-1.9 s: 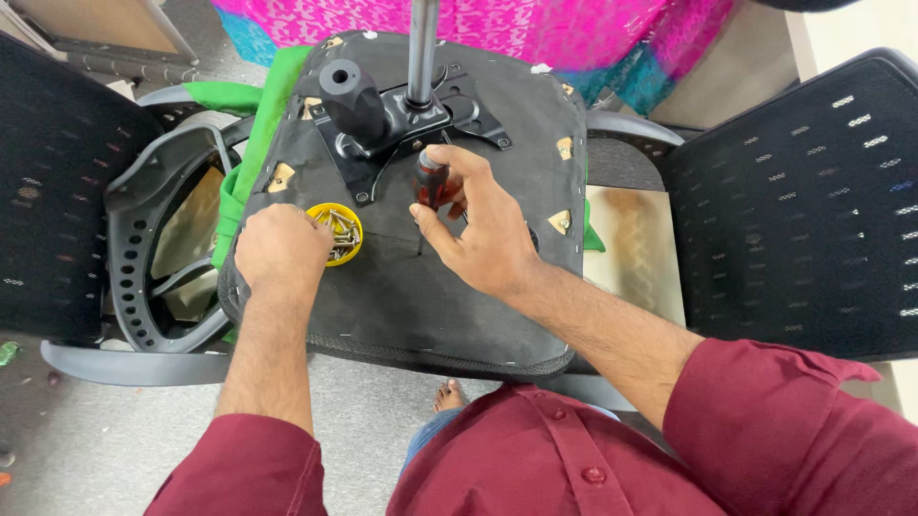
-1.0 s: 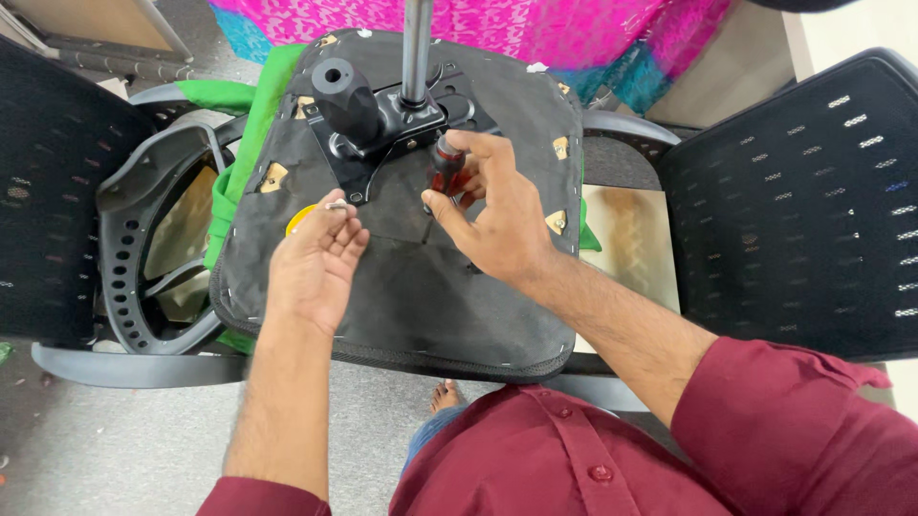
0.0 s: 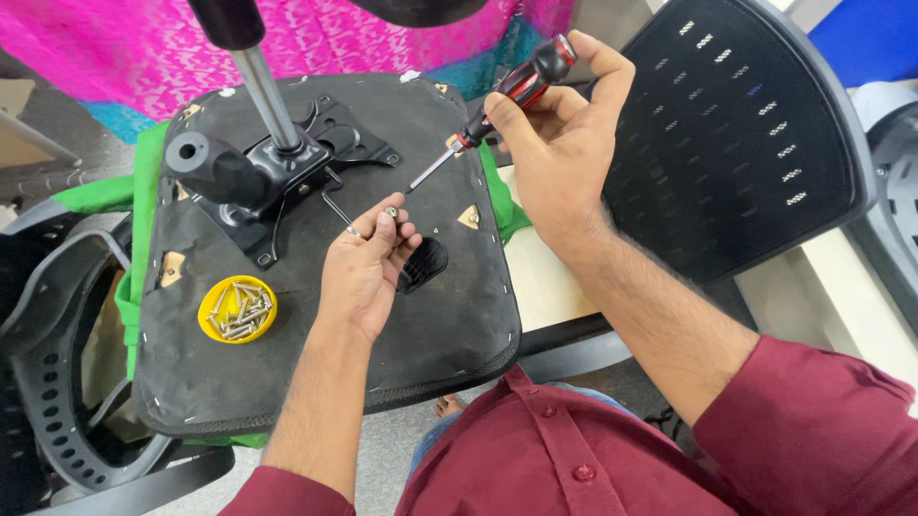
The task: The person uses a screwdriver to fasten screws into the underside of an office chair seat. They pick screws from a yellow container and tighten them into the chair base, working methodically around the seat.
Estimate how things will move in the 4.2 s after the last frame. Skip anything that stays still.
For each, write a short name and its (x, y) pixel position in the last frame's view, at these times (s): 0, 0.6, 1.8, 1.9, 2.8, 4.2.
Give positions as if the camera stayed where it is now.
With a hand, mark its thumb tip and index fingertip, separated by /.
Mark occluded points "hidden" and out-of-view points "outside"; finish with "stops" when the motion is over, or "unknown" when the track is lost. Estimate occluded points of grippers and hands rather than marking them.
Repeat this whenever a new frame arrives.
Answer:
red and black screwdriver: (495, 109) (519, 114) (596, 64) (596, 65) (594, 46) outside
silver screw: (392, 214) (420, 206) (477, 172) (480, 172) (488, 155) (436, 89)
left hand: (388, 210)/(402, 197) (417, 205)/(431, 195) (479, 172)/(484, 164) (481, 172)/(487, 163) (498, 158)/(499, 144) (438, 93)/(419, 67)
right hand: (496, 101)/(570, 43) (512, 115)/(587, 50) (595, 68)/(660, 5) (593, 64)/(658, 4) (575, 63)/outside (496, 8)/outside

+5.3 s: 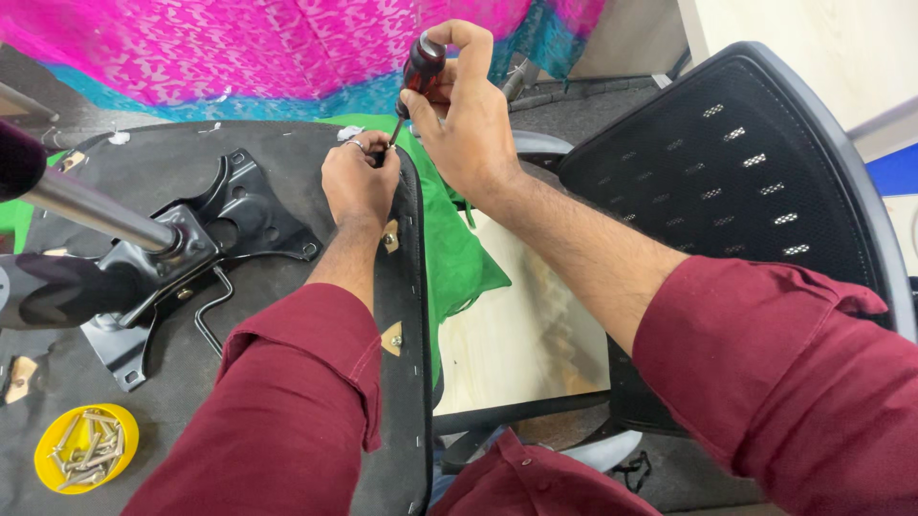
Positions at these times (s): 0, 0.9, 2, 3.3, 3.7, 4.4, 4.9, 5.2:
red and black screwdriver: (415, 83) (410, 93) (388, 89) (399, 96) (397, 93) (399, 91) (383, 101) (392, 96)
silver screw: (386, 151) (386, 155) (404, 161) (397, 168) stops
left hand: (391, 150)/(385, 140) (399, 150)/(386, 143) (426, 224)/(396, 174) (450, 308)/(400, 205) stops
right hand: (412, 95)/(443, 38) (406, 102)/(433, 47) (369, 93)/(390, 56) (385, 95)/(408, 68) (390, 99)/(407, 69) (381, 95)/(409, 69) (373, 111)/(390, 86) (381, 102)/(398, 71)

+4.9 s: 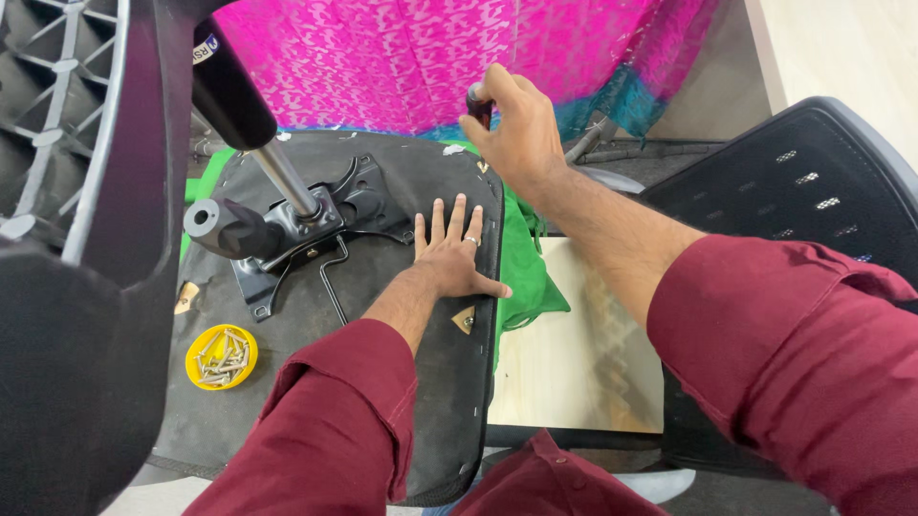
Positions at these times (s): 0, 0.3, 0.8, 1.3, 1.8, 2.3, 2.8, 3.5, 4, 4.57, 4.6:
red and black screwdriver: (479, 110) (487, 108) (488, 105) (492, 110) (500, 112) (497, 110) (488, 114) (497, 115) (456, 234) (408, 283) (402, 290)
left hand: (507, 299)/(474, 207) (508, 300)/(475, 208) (508, 300)/(475, 207) (508, 300)/(475, 209) (508, 299)/(475, 208) (508, 294)/(469, 204) (477, 316)/(458, 263) (475, 303)/(465, 268) (437, 279)/(435, 277) (407, 369)/(403, 345) (405, 372)/(401, 346)
right hand: (469, 119)/(487, 98) (476, 113)/(494, 88) (484, 108)/(501, 85) (488, 111)/(505, 87) (497, 116)/(514, 88) (484, 111)/(509, 87) (481, 109)/(503, 88) (481, 110)/(506, 95) (448, 225)/(476, 210) (407, 293)/(423, 254) (401, 298)/(416, 259)

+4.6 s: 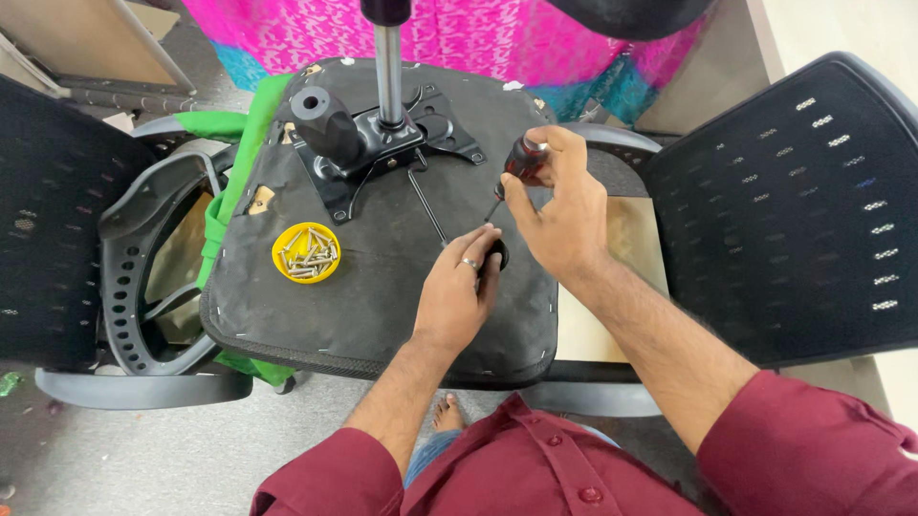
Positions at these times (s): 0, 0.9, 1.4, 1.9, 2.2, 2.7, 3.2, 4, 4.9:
red and black screwdriver: (516, 169) (479, 214) (486, 208) (451, 199) (410, 173) (377, 196) (387, 185) (386, 181) (297, 128)
silver screw: hidden hidden hidden hidden hidden hidden hidden (294, 229) (275, 196)
left hand: (495, 258)/(495, 232) (469, 345)/(461, 275) (478, 355)/(467, 290) (389, 296)/(391, 275) (304, 262)/(298, 242) (314, 253)/(315, 243) (313, 250)/(312, 252) (271, 224)/(291, 225) (269, 195)/(276, 184)
right hand: (509, 181)/(540, 136) (468, 229)/(494, 193) (474, 223)/(500, 182) (443, 209)/(450, 174) (399, 183)/(423, 151) (367, 207)/(394, 166) (375, 197)/(406, 151) (374, 196)/(399, 143) (291, 139)/(310, 72)

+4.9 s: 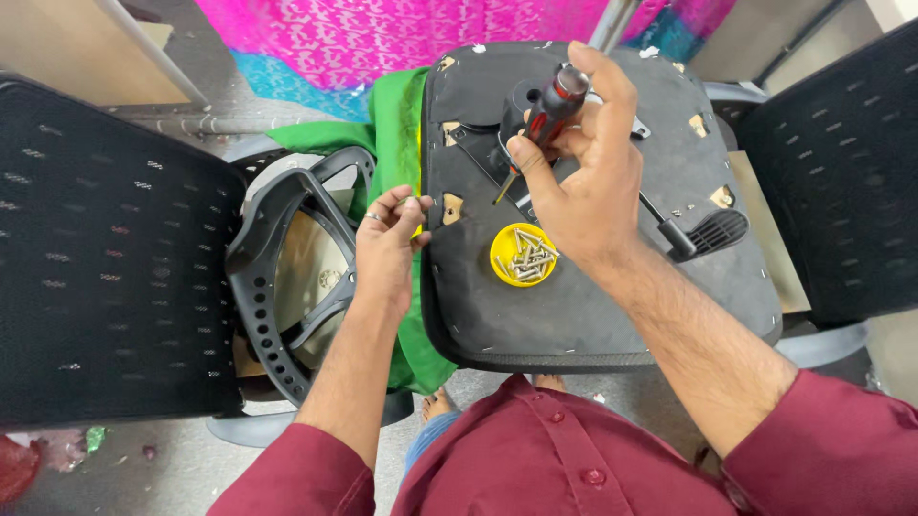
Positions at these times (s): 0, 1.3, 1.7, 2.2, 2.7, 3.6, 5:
red and black screwdriver: (542, 126) (494, 144) (463, 126) (447, 126) (424, 125) stops
silver screw: (415, 205) (432, 202) (431, 204) (432, 206) (433, 202) stops
left hand: (413, 205)/(409, 193) (435, 210)/(429, 194) (435, 214)/(417, 193) (437, 218)/(428, 203) (437, 215)/(432, 197) stops
right hand: (517, 140)/(583, 63) (477, 175)/(511, 93) (445, 148)/(484, 60) (433, 152)/(458, 60) (412, 149)/(421, 85) (410, 141)/(423, 92) (405, 144)/(424, 101)

